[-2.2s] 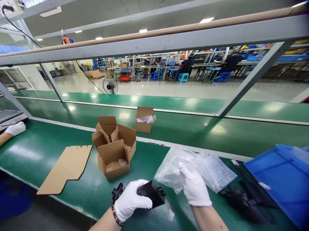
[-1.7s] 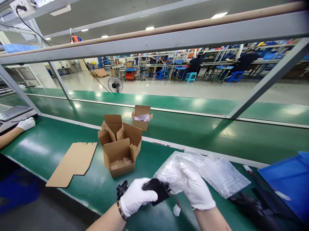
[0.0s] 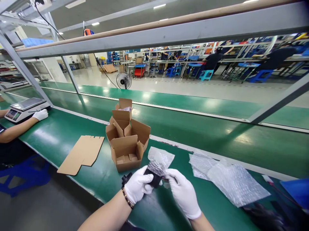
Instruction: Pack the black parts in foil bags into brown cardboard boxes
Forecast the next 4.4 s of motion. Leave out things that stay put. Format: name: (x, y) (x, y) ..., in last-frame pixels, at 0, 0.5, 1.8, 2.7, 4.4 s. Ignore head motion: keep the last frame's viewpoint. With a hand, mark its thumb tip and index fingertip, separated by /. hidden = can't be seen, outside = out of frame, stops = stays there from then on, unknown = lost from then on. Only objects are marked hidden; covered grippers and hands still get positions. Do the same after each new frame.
black pump with wired control module: (152, 177) (146, 176) (140, 188) (139, 183) (134, 201)
clear bubble wrap bag: (159, 162) (168, 166) (161, 189) (155, 181) (138, 203)
left hand: (155, 176)/(156, 170) (159, 175)/(154, 165) (146, 172)/(147, 170) (144, 174)/(144, 176) (122, 189)/(129, 166)
right hand: (166, 175)/(163, 174) (162, 184)/(158, 188) (154, 188)/(152, 193) (165, 187)/(152, 186) (137, 214)/(130, 187)

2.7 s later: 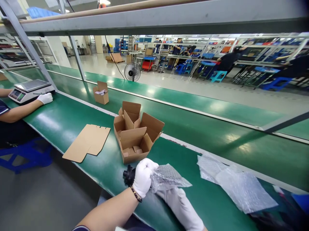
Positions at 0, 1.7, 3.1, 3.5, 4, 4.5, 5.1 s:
black pump with wired control module: (147, 178) (145, 196) (130, 155) (134, 159) (141, 162) (155, 161) hidden
clear bubble wrap bag: (168, 178) (154, 201) (134, 162) (134, 166) (141, 160) (158, 159) (180, 116)
brown cardboard box: (135, 146) (135, 146) (138, 162) (144, 155) (146, 155) (162, 156) (183, 117)
left hand: (153, 169)/(154, 171) (136, 183)/(138, 159) (125, 172)/(127, 172) (129, 172)/(130, 174) (138, 174)/(136, 164) (147, 164)/(153, 159) (157, 174)/(160, 169)
right hand: (176, 185)/(160, 181) (147, 208)/(140, 182) (136, 155)/(124, 149) (136, 163)/(130, 153) (153, 177)/(138, 166) (161, 172)/(154, 172) (185, 123)/(180, 120)

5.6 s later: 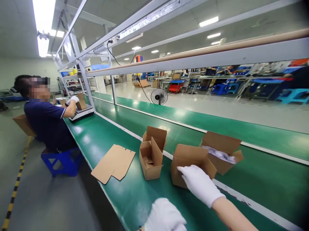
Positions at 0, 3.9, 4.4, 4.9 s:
brown cardboard box: (191, 167) (197, 176) stops
foldable brown cardboard box blank: (114, 163) (181, 209) (148, 173) (148, 173)
right hand: (188, 172)/(180, 170) (209, 209)/(201, 195) unknown

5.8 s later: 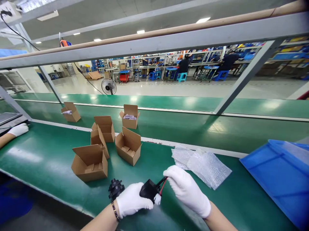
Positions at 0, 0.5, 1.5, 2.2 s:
black pump with wired control module: (142, 191) (148, 179) (150, 182) (137, 179)
clear bubble wrap bag: (209, 169) (209, 169) (210, 164) (162, 162)
left hand: (152, 206)/(151, 197) (155, 181)/(150, 180) (155, 191)/(154, 181) (151, 180)/(147, 175)
right hand: (170, 176)/(164, 176) (154, 179)/(149, 165) (205, 173)/(203, 173) (163, 183)/(157, 181)

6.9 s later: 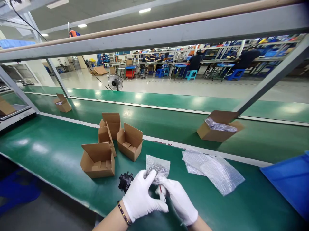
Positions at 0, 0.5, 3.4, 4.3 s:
black pump with wired control module: (138, 183) (139, 183) (142, 183) (146, 188)
clear bubble wrap bag: (158, 169) (162, 177) (159, 177) (156, 194)
left hand: (167, 214)/(155, 171) (168, 201)/(160, 171) (136, 186)/(130, 169) (142, 171)/(150, 181)
right hand: (159, 176)/(165, 196) (161, 186)/(163, 198) (148, 180)/(154, 162) (157, 192)/(147, 190)

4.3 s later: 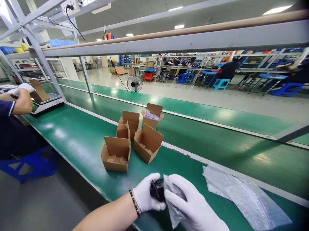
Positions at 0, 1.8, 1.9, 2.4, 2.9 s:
foldable brown cardboard box blank: (116, 155) (132, 168) (142, 172) (163, 176) (167, 180)
black pump with wired control module: (162, 191) (157, 188) (146, 185) (153, 181) (160, 183)
clear bubble wrap bag: (175, 199) (180, 196) (166, 196) (155, 182) (161, 182)
left hand: (158, 173)/(165, 185) (120, 183)/(121, 185) (130, 195)/(131, 198) (147, 195)/(150, 195) (157, 190)/(144, 164)
right hand: (174, 197)/(166, 192) (161, 196)/(171, 184) (152, 192)/(158, 187) (164, 195)/(151, 175) (170, 196)/(158, 189)

